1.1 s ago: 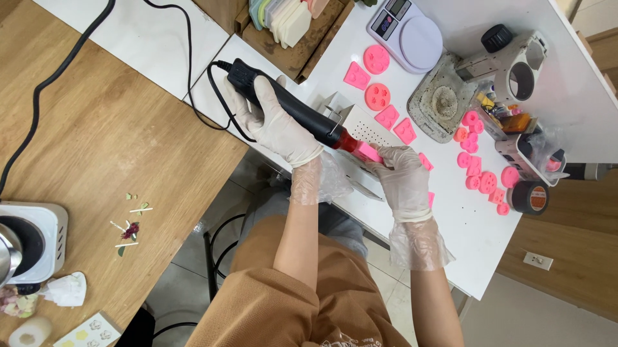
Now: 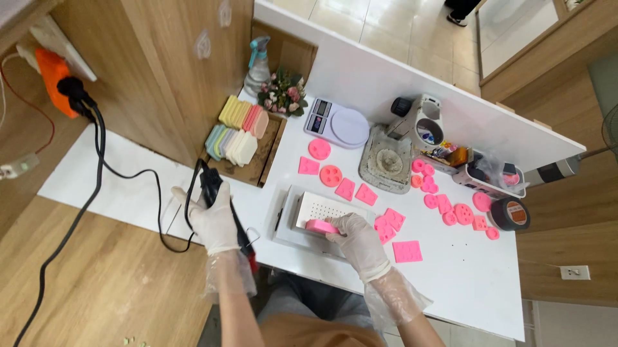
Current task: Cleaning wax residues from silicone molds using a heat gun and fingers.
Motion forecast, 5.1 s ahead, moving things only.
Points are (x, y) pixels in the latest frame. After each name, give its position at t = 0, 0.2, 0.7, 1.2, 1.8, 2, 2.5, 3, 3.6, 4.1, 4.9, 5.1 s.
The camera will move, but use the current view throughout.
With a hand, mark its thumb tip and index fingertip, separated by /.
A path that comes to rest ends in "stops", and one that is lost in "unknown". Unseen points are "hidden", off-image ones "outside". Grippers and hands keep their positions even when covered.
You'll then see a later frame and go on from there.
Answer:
black heat gun with red nozzle: (229, 218) (200, 213) (168, 253) (169, 286) (174, 279) stops
thick rectangular pink silicone mold: (322, 227) (325, 223) (345, 209) (356, 216) (351, 233) (352, 233) (366, 236) (359, 235) (362, 240) (360, 260) (371, 249) (367, 247)
small white tissue: hidden hidden hidden hidden hidden hidden (404, 242) (393, 242) (390, 239) (396, 243) (404, 248) (403, 251)
left hand: (226, 188)/(176, 186) (217, 210)/(190, 198) (181, 254)/(163, 242) (180, 275)/(168, 270) (364, 240)/(352, 204) (362, 237)/(358, 219) (376, 245)/(371, 225) (368, 243)/(364, 228) (369, 246)/(363, 226) (366, 266)/(365, 243) (379, 255)/(376, 234) (375, 254)/(371, 231)
right hand: (328, 237)/(329, 222) (331, 233)/(332, 218) (356, 219)/(361, 214) (366, 224)/(363, 218) (369, 245)/(363, 231) (381, 243)/(378, 224) (405, 242)/(411, 216) (414, 233)/(388, 220) (396, 238)/(403, 224) (383, 265)/(374, 241) (403, 249)/(398, 230) (405, 251)/(400, 230)

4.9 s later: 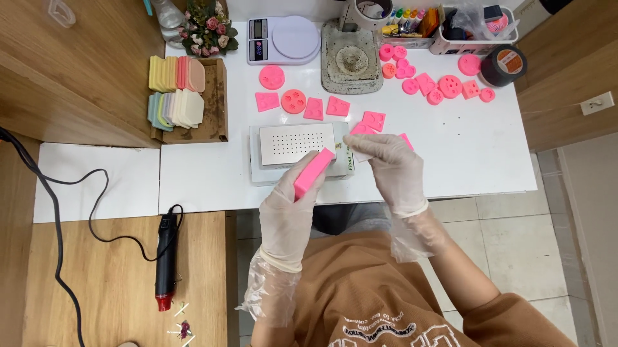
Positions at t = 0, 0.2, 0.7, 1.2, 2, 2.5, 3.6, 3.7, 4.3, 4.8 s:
thick rectangular pink silicone mold: (313, 173) (312, 172) (312, 191) (322, 190) (326, 191) (317, 193) (324, 194) (317, 194) (289, 172) (285, 165)
small white tissue: (360, 154) (348, 162) (309, 175) (323, 169) (345, 159) hidden hidden (341, 165) (364, 174) (367, 173)
left hand: (322, 177)/(316, 154) (321, 176)/(313, 153) (320, 191)/(320, 176) (331, 192)/(327, 173) (334, 198)/(329, 175) (324, 196)/(323, 172) (333, 199)/(330, 180) (326, 199)/(321, 181) (268, 176)/(289, 158) (275, 172)/(297, 157)
right hand: (361, 156)/(346, 139) (353, 161)/(335, 140) (318, 186)/(305, 171) (330, 174)/(319, 159) (352, 167)/(338, 151) (332, 185)/(323, 165) (342, 175)/(336, 156) (342, 175)/(339, 158) (360, 172)/(345, 160) (365, 174)/(355, 165)

